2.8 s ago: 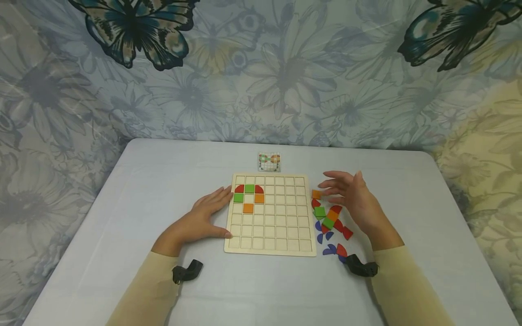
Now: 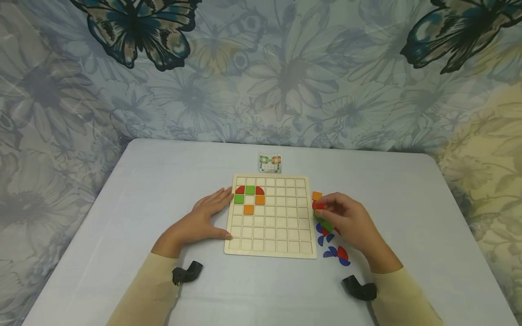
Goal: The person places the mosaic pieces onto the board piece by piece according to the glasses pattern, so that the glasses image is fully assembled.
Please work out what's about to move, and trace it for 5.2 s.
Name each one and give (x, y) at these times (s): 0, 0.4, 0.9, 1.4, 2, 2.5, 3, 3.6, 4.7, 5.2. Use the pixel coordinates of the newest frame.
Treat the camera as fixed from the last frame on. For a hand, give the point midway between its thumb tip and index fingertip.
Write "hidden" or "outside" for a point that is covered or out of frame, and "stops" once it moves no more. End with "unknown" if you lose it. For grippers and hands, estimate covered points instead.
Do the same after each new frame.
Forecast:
red quarter-circle tile: (320, 206) (293, 202) (256, 205) (238, 208) stops
right hand: (324, 209) (295, 204) (262, 204) (247, 205) (244, 208) (244, 200) (283, 177) (343, 177) (323, 206) (322, 207)

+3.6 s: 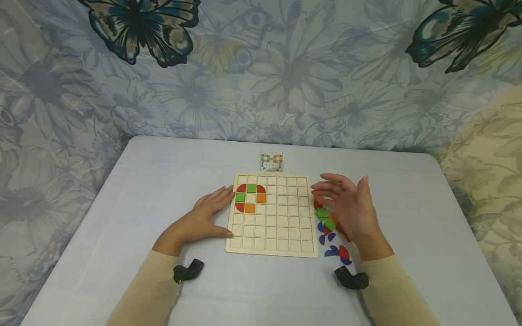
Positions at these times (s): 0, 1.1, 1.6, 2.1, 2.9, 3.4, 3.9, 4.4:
red quarter-circle tile: (317, 204) (318, 203) (318, 204) (319, 200) (293, 218) (268, 215) (260, 207) (260, 209)
right hand: (346, 176) (325, 206) (324, 207) (326, 202) (295, 221) (276, 215) (270, 205) (270, 206)

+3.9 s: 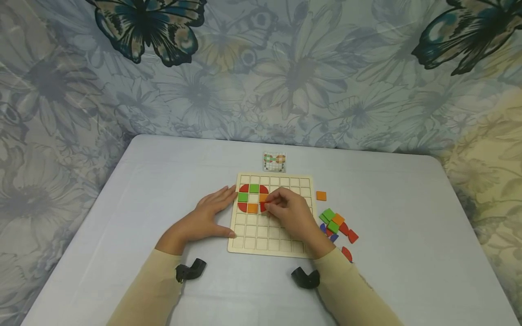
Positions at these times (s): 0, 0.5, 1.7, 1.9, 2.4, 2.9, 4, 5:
right hand: (273, 206) (273, 207) (268, 208) (269, 202) (300, 186) (348, 182) (338, 211) (338, 210)

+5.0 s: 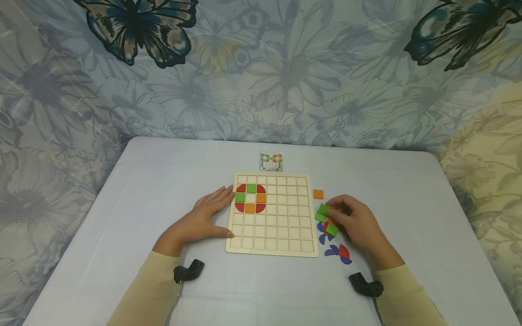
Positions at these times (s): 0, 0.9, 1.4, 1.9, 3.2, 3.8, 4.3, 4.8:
green square tile: (325, 209) (285, 198) stops
green square tile: (332, 230) hidden hidden hidden (331, 227) (338, 214) (328, 204) (300, 199)
right hand: (335, 208) (295, 195) (293, 196) (297, 187) (335, 220) (341, 214) (333, 204) (307, 198)

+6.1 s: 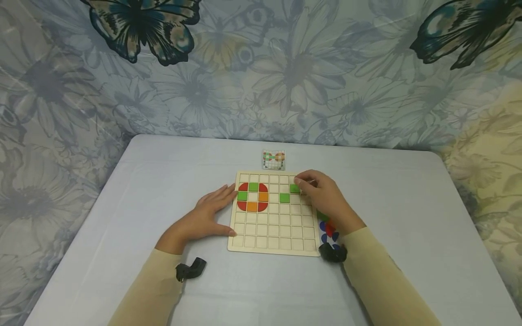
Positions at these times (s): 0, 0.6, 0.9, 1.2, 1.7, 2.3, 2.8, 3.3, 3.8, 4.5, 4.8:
orange square tile: (334, 222) (334, 222) (334, 222) (333, 220) (336, 218) (336, 211) (317, 199) (307, 198) stops
right hand: (303, 180) (333, 186) (340, 198) (338, 215) (342, 219) (340, 211) (326, 198) (317, 196) (318, 190) (342, 173) (331, 184)

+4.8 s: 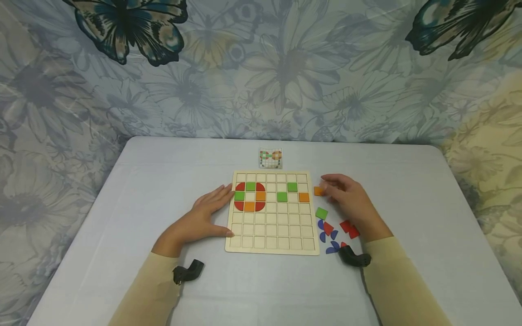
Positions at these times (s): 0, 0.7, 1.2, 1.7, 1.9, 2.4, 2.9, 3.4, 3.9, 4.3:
orange square tile: (319, 191) (320, 196) (312, 199) (293, 207) stops
right hand: (328, 182) (324, 194) (315, 199) (301, 206) (302, 205) (303, 204) (298, 208) (310, 190) (335, 191) (327, 210)

